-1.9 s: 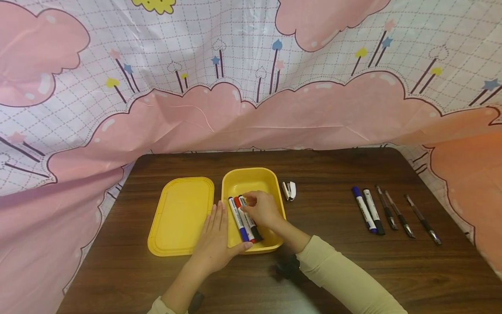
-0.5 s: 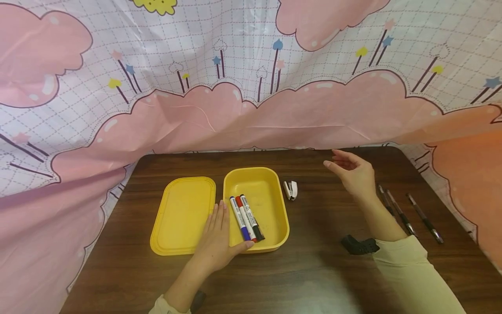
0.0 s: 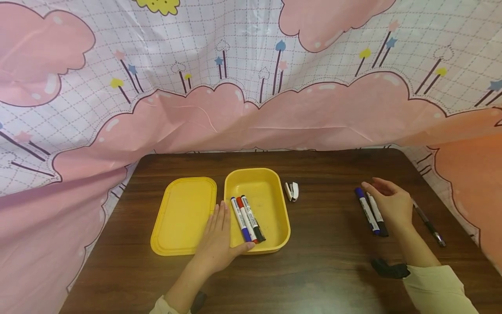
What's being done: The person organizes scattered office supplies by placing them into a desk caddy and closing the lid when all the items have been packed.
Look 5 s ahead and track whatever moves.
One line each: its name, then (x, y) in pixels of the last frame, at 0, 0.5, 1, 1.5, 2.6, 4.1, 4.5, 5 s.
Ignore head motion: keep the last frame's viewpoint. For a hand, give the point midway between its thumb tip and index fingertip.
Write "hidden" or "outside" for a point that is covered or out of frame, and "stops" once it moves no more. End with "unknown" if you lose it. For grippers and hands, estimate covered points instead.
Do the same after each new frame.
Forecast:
blue-capped whiteboard marker: (367, 210) (367, 210) (367, 210) (365, 208) (360, 206) (309, 168) (275, 171) (247, 191)
right hand: (369, 181) (371, 192) (371, 198) (365, 200) (361, 202) (311, 165) (277, 170) (249, 187)

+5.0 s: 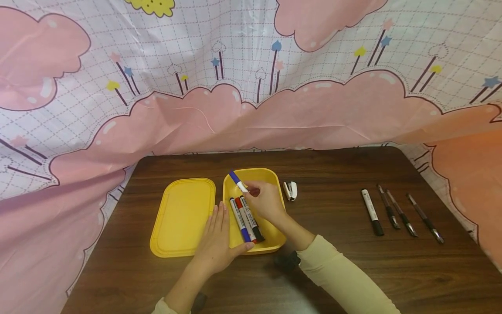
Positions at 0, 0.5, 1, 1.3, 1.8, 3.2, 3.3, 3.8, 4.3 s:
blue-capped whiteboard marker: (246, 191) (245, 207) (232, 219) stops
right hand: (248, 188) (246, 204) (245, 204) (245, 202) (245, 199) (352, 153) (357, 160) (368, 186) (365, 197)

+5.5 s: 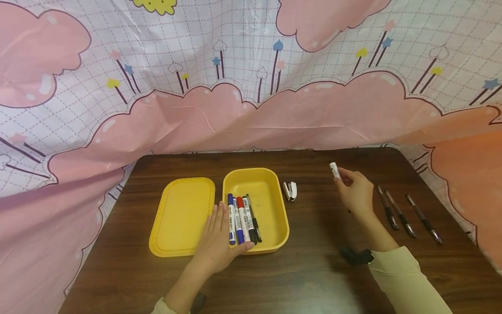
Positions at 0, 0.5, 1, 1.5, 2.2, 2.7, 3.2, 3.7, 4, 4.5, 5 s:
black-capped whiteboard marker: (340, 181) (299, 160) (264, 176) (253, 190) (244, 212) (246, 216) (246, 216) stops
right hand: (339, 173) (298, 153) (261, 165) (248, 179) (240, 204) (241, 207) (242, 207) (241, 197) (241, 193) (261, 164) (310, 138)

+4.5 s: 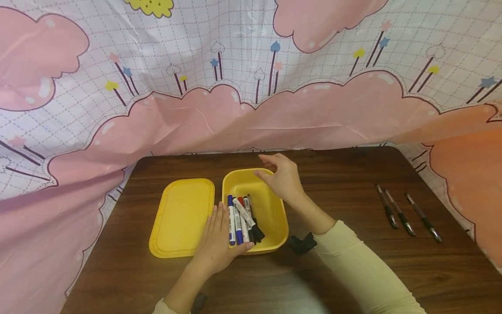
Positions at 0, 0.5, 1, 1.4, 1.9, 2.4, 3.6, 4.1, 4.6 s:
clear gel pen with black grip: (387, 207) (387, 207) (387, 207) (387, 207) (384, 201) (385, 203) (340, 164) (263, 176) (242, 204)
right hand: (260, 164) (308, 138) (373, 142) (385, 173) (387, 196) (387, 203) (343, 166) (268, 179) (244, 204)

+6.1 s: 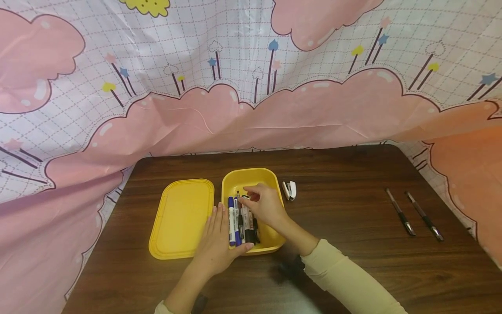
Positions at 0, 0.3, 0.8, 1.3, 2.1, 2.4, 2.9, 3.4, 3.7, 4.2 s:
right hand: (245, 194) (249, 187) (278, 157) (350, 124) (413, 164) (414, 183) (412, 197) (406, 207) stops

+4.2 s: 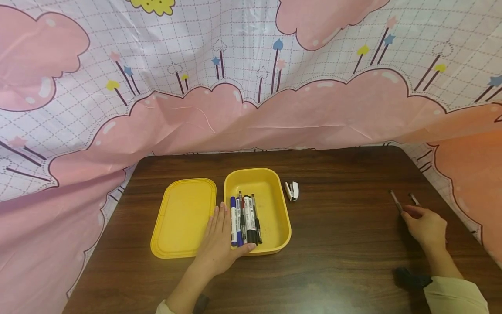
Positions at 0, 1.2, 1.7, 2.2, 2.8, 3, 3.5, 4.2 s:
clear gel pen with black grip: (403, 213) (384, 177) (321, 147) (261, 173) (248, 200) (246, 205) (237, 221) (236, 221)
right hand: (405, 209) (385, 173) (324, 146) (263, 170) (250, 197) (248, 203) (245, 208) (244, 206)

